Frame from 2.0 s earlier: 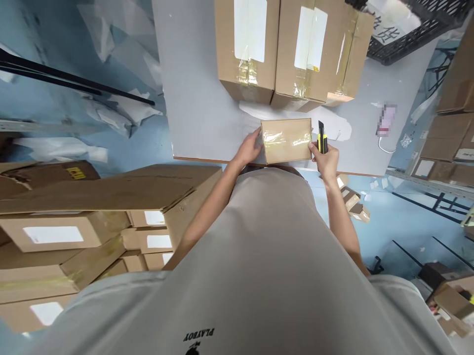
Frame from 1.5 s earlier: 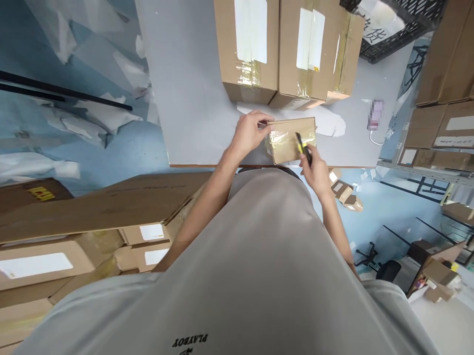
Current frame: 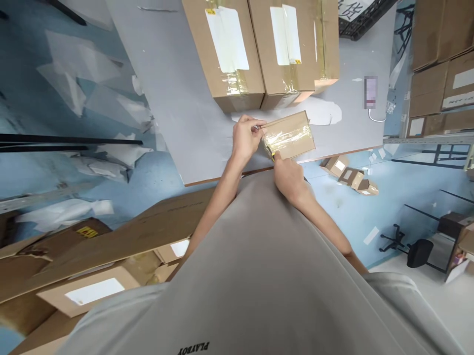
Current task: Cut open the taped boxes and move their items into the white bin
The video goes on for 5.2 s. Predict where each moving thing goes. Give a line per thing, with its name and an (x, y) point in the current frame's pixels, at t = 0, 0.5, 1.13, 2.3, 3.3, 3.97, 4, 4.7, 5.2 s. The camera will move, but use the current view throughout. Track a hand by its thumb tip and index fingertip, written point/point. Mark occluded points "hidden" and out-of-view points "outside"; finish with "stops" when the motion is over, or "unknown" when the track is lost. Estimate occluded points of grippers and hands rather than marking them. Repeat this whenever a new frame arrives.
small taped cardboard box: (289, 137) (289, 133) (290, 136) (287, 134) (288, 134) (292, 133) (291, 134) (265, 139) (274, 134)
black and yellow utility knife: (272, 155) (282, 148) (294, 140) hidden (315, 138) (327, 132) (327, 131) (329, 138) (329, 138)
left hand: (266, 130)/(267, 124) (267, 123)/(265, 119) (271, 143)/(265, 125) (312, 137)/(309, 125) (311, 136)/(308, 127) (306, 137)/(294, 114) (303, 137)/(288, 113) (259, 147)/(237, 137) (244, 139)/(238, 133)

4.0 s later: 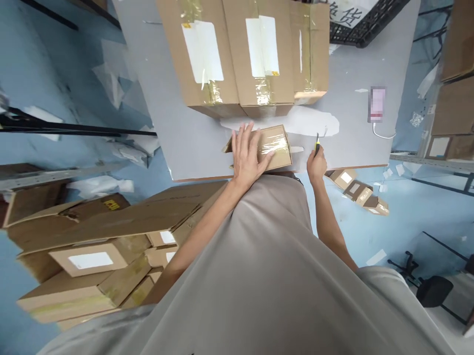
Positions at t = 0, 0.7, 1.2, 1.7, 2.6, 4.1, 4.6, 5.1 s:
small taped cardboard box: (262, 149) (247, 148) (257, 144) (264, 148) (264, 152) (257, 154) (255, 151) (256, 150)
left hand: (275, 154)/(261, 127) (231, 159)/(215, 145) (224, 147)/(222, 140) (227, 147)/(228, 147) (238, 151)/(235, 146) (240, 173)/(222, 154) (255, 161)/(261, 150) (260, 156)/(265, 149)
right hand: (315, 153)/(319, 147) (285, 143)/(285, 145) (283, 143)/(286, 144) unknown

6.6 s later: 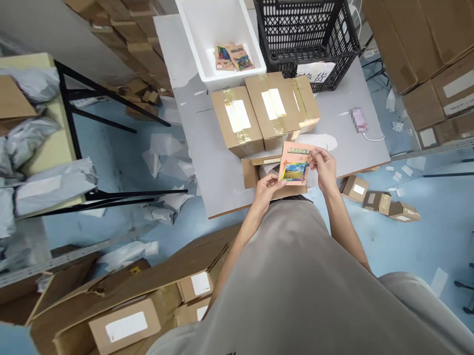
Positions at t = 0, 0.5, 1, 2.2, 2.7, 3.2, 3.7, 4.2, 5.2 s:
pink packet with landscape picture: (295, 164) (292, 148) (299, 145) (296, 145) (300, 137) (299, 144) (301, 144) (299, 150) (299, 154)
left hand: (288, 180)/(280, 183) (293, 166)/(287, 171) (296, 162)/(285, 161) (290, 160)/(288, 161) (303, 161)/(301, 157) (287, 158)/(286, 159) (305, 163)/(304, 161) (288, 156)/(283, 156) (292, 159)/(287, 155)
right hand: (311, 148)/(310, 150) (293, 159)/(293, 153) (306, 148)/(303, 149) (310, 146)/(301, 154) (303, 152)/(296, 144) (311, 145)/(303, 144) (304, 150)/(296, 151) (312, 148)/(303, 152) (314, 150)/(304, 148)

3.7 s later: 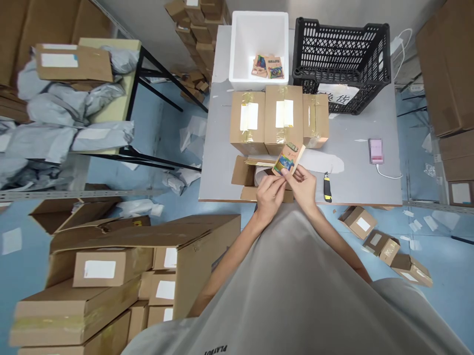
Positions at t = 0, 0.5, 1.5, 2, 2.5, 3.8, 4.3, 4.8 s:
pink packet with landscape picture: (288, 160) (287, 165) (285, 170) (284, 171) (293, 163) (289, 157) (293, 168) (291, 176)
left hand: (286, 181)/(289, 178) (273, 168)/(273, 166) (272, 172)/(274, 167) (265, 164)/(274, 169) (304, 181)/(309, 170) (292, 158)/(293, 158) (279, 166)/(276, 164) (278, 177)/(277, 168)
right hand: (285, 167)/(283, 166) (295, 168)/(292, 169) (299, 170)/(294, 165) (301, 167)/(293, 173) (286, 171)/(279, 173) (290, 170)/(285, 164) (304, 169)/(303, 168) (300, 175)/(300, 172)

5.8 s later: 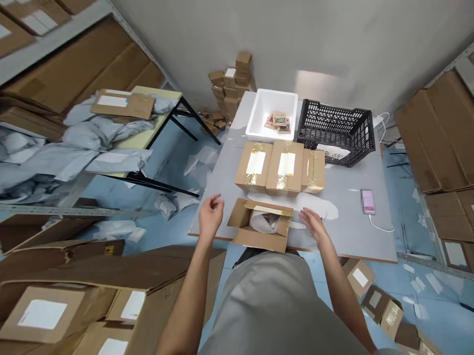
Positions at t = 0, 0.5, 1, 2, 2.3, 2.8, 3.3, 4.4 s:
small taped cardboard box: (263, 224) (262, 221) (288, 258) (390, 304) (387, 275) stops
left hand: (221, 199)/(220, 195) (236, 208)/(245, 211) (268, 246)/(272, 243) (432, 324)/(421, 310) (415, 310)/(407, 305) (354, 275)/(341, 274) (278, 226)/(276, 227) (266, 174)/(239, 166)
right hand: (302, 208)/(303, 209) (291, 219)/(290, 222) (321, 281)/(317, 273) unknown

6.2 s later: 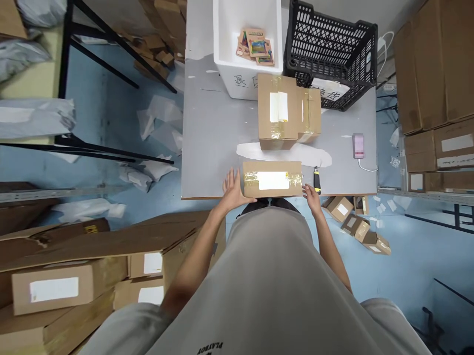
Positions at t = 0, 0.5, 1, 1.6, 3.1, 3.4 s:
left hand: (258, 201)/(241, 168) (260, 194)/(250, 180) unknown
right hand: (304, 185)/(302, 183) (291, 192)/(293, 184) (297, 177)/(295, 182) (297, 192)/(294, 188) (304, 175)/(301, 173) (295, 189)/(295, 179)

